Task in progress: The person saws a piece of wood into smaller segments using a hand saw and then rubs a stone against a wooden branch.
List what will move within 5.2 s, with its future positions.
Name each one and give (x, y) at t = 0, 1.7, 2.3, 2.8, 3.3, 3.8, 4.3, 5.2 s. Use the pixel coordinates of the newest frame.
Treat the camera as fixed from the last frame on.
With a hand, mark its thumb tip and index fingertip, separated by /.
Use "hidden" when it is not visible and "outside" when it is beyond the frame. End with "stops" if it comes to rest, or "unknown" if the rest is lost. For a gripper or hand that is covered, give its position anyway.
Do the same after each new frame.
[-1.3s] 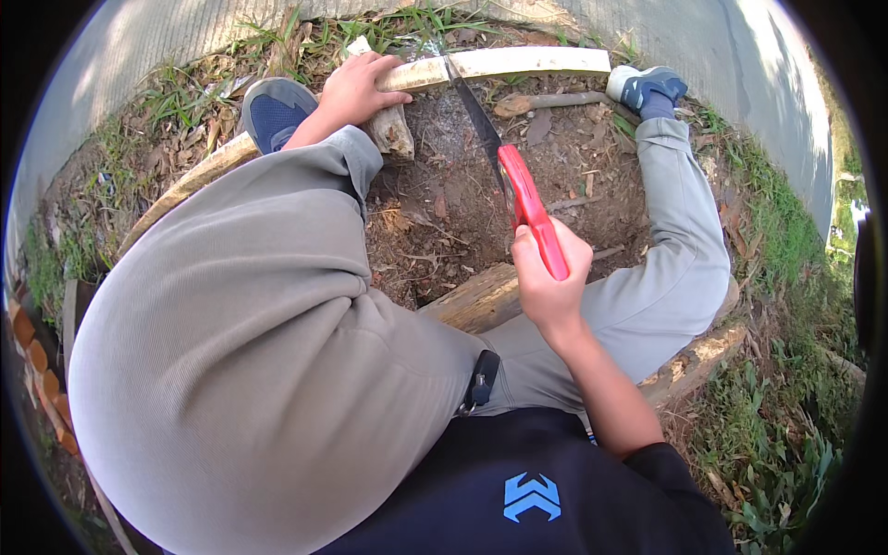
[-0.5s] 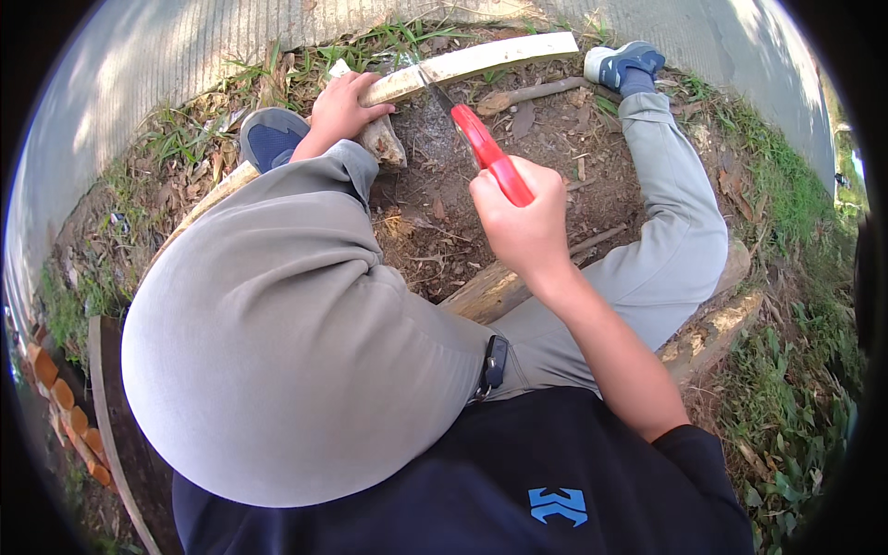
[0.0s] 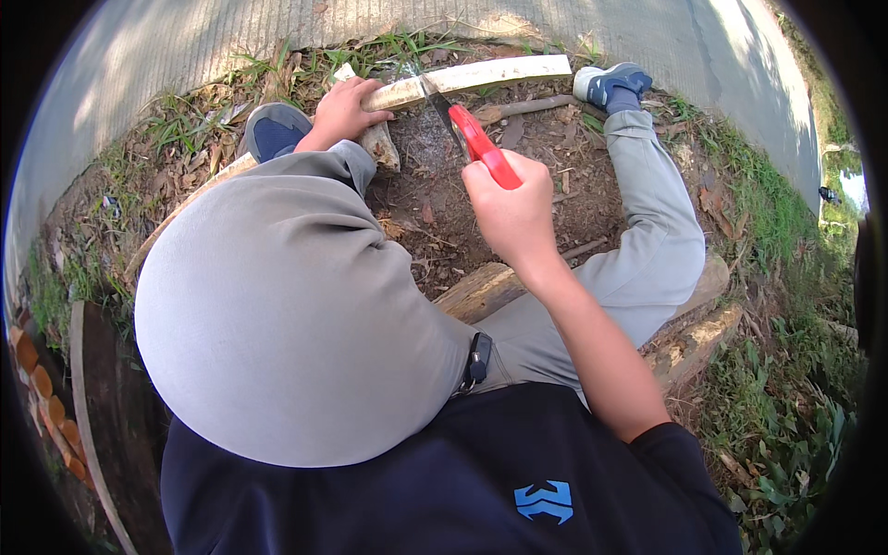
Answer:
hand saw with red handle and blue blade: (459, 118) (471, 146) (480, 172) (486, 171) (460, 140) (481, 143) (496, 140) (488, 187)
right hand: (483, 178)/(493, 195) (493, 211)/(498, 227) (487, 250)/(508, 263) (540, 237)/(525, 260) (499, 219)/(488, 219) (487, 219)/(510, 221) (515, 186)/(534, 207) (507, 248)/(517, 265)

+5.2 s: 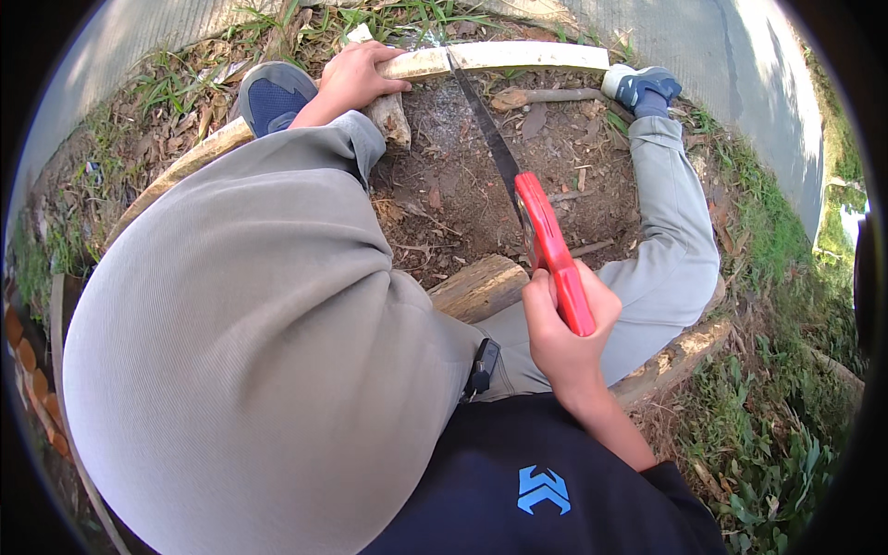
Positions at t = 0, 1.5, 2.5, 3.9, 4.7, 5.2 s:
hand saw with red handle and blue blade: (523, 185) (512, 148) (540, 210) (494, 117) (481, 118) (507, 154)
long tapered wooden stick: (397, 65) (406, 62) (398, 65) (255, 127) (329, 92) (399, 70)
right hand: (536, 257)/(544, 277) (511, 231)/(520, 250) (537, 291)/(545, 310) (518, 194)/(527, 213) (500, 198)/(508, 216) (505, 233)/(516, 254)

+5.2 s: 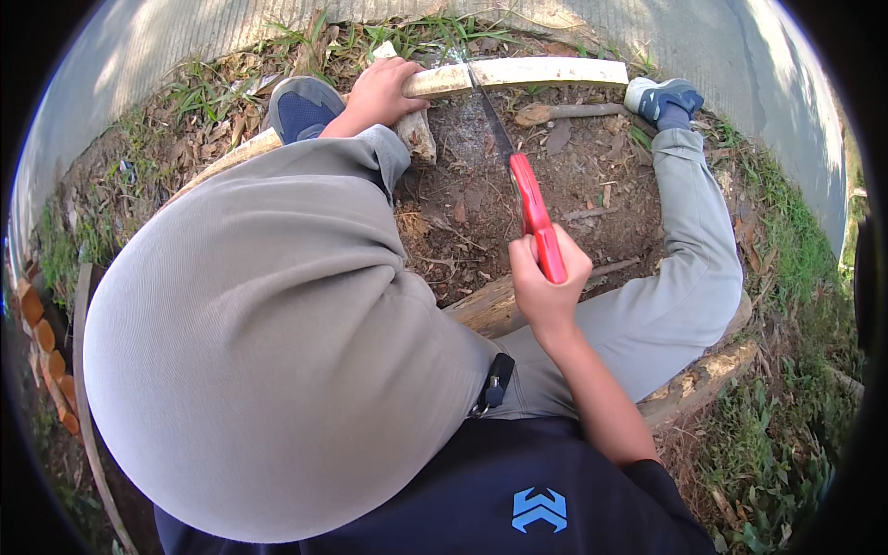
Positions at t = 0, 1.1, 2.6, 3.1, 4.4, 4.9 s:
hand saw with red handle and blue blade: (518, 164) (505, 136) (532, 159) (587, 190) (563, 183) (541, 211)
long tapered wooden stick: (413, 85) (430, 76) (413, 77) (407, 82) stops
left hand: (422, 100)/(420, 66) (433, 95)/(425, 64) (417, 95)/(406, 68) (416, 98)/(400, 73) (420, 93)/(410, 65) (399, 107)/(412, 66)
right hand: (518, 243)/(529, 264) (521, 208)/(533, 229) (536, 226)/(550, 249) (595, 285)/(604, 308) (564, 268)/(579, 285) (542, 297)/(556, 316)

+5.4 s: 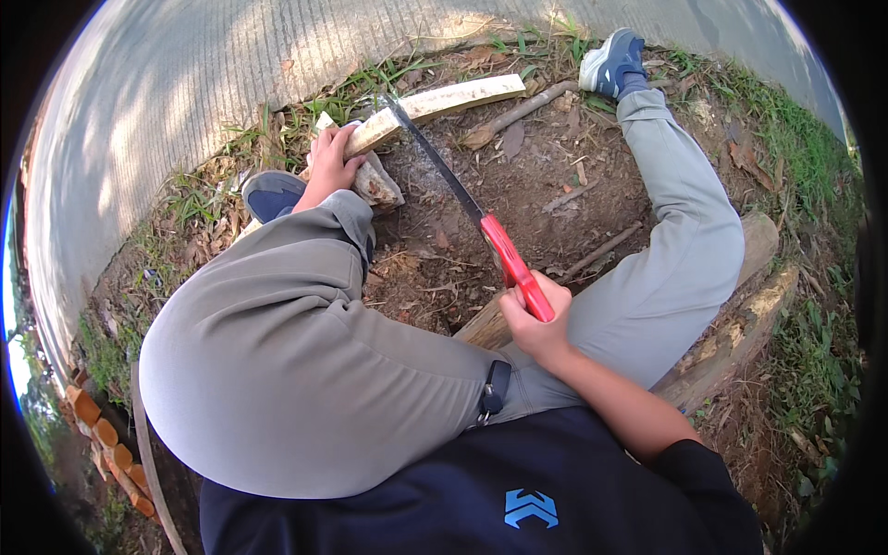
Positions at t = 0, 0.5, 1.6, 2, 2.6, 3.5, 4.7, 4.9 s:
hand saw with red handle and blue blade: (481, 219) (473, 206) (465, 217) (472, 210) (456, 97) (428, 138) stops
long tapered wooden stick: (361, 137) (357, 138) (353, 137) (353, 136) (262, 230) stops
short pale wood segment: (463, 94) (463, 94) (463, 94) (463, 94) (463, 94) (466, 106) (535, 104) (532, 126)
left hand: (362, 160)/(358, 126) (361, 158)/(357, 123) (359, 158)/(356, 123) (360, 157)/(357, 122) (352, 141)/(337, 122) (350, 139)/(342, 127) stops
right hand: (507, 290)/(523, 306) (495, 269)/(507, 282) (485, 280)/(500, 288) (490, 282)/(505, 293) (487, 187)/(507, 186) (509, 104)/(488, 85) (569, 161)/(582, 132) (570, 173)/(580, 144)

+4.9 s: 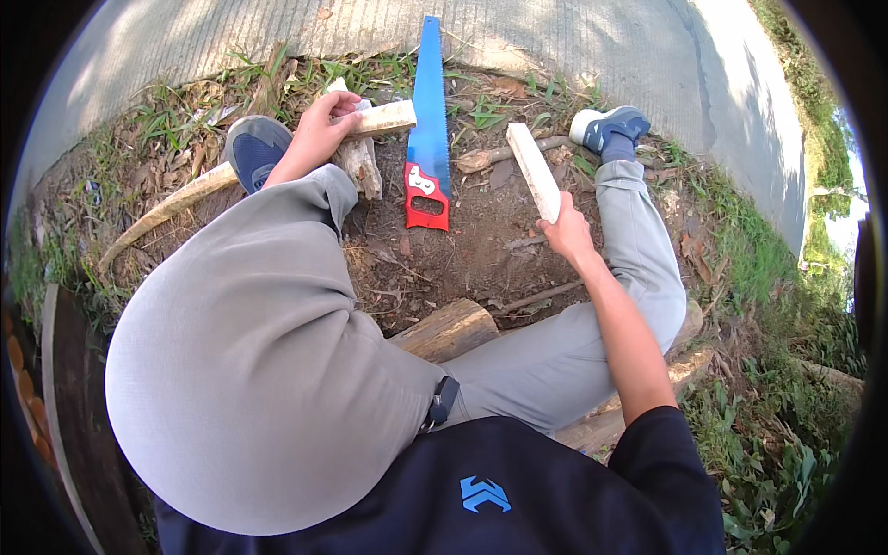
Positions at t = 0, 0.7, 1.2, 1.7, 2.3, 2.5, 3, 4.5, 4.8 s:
long tapered wooden stick: (225, 175) (288, 132) (288, 132) (288, 132) (199, 184) (205, 180) (214, 171) (228, 169) (232, 172)
short pale wood segment: (534, 172) (541, 189) (445, 59) (322, 131) (318, 126) (320, 123) (327, 118) (321, 129) (314, 132)
left hand: (362, 115)/(361, 101) (268, 105)/(264, 85) (196, 204)/(190, 187) (257, 139)/(240, 114) (286, 159)/(279, 124) (284, 155)/(275, 130) (276, 160)/(270, 133) (277, 166)/(274, 129) (262, 174)/(257, 143)
right hand: (544, 221)/(562, 199) (537, 194)/(532, 205) (462, 135)/(482, 90) (389, 138)/(371, 105) (377, 135)/(351, 98) (376, 121)/(358, 90) (408, 126)/(397, 102) (401, 121)/(383, 102) (401, 116)/(391, 113)

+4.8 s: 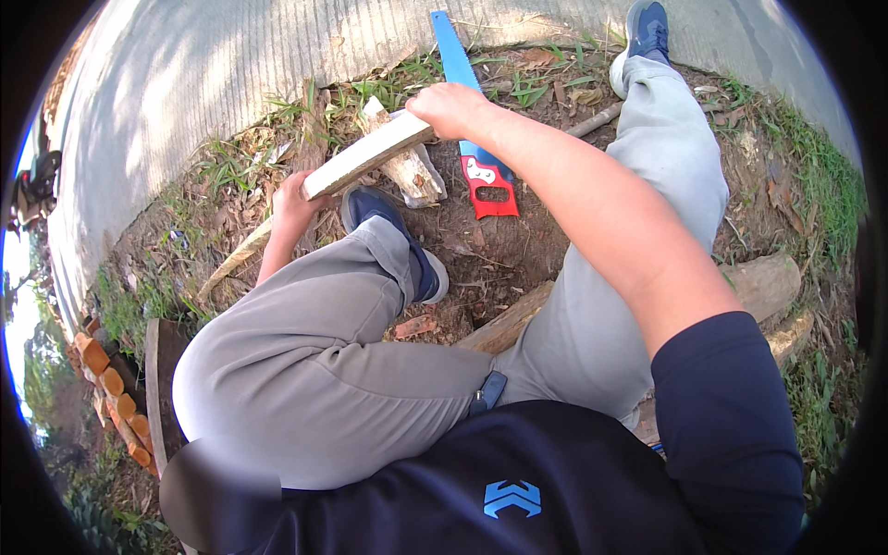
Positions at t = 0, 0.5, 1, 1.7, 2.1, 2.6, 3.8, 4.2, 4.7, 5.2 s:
hand saw with red handle and blue blade: (475, 147) (475, 147) (475, 147) (475, 147) (475, 147) (475, 147) (488, 136) (500, 128) (533, 199) (595, 310)
long tapered wooden stick: (305, 200) (304, 201) (301, 206) (355, 171) (367, 171) (364, 173) (374, 172) (381, 165) stops
short pale wood segment: (366, 151) (366, 150) (362, 156) (449, 119) (481, 113) stops
left hand: (327, 199)/(315, 174) (327, 200)/(315, 167) (308, 215)/(296, 190) (362, 184)/(360, 153) (386, 177)/(380, 151) (337, 168)/(337, 171) (326, 169)/(334, 178) stops
right hand: (437, 119)/(427, 118) (437, 119)/(426, 119) (434, 117)/(416, 109) (532, 93)/(515, 79) (558, 100)/(539, 81) (558, 96)/(536, 76) (505, 217)/(499, 192) (524, 220)/(519, 199) (573, 291)/(572, 285) (656, 459)/(687, 440)

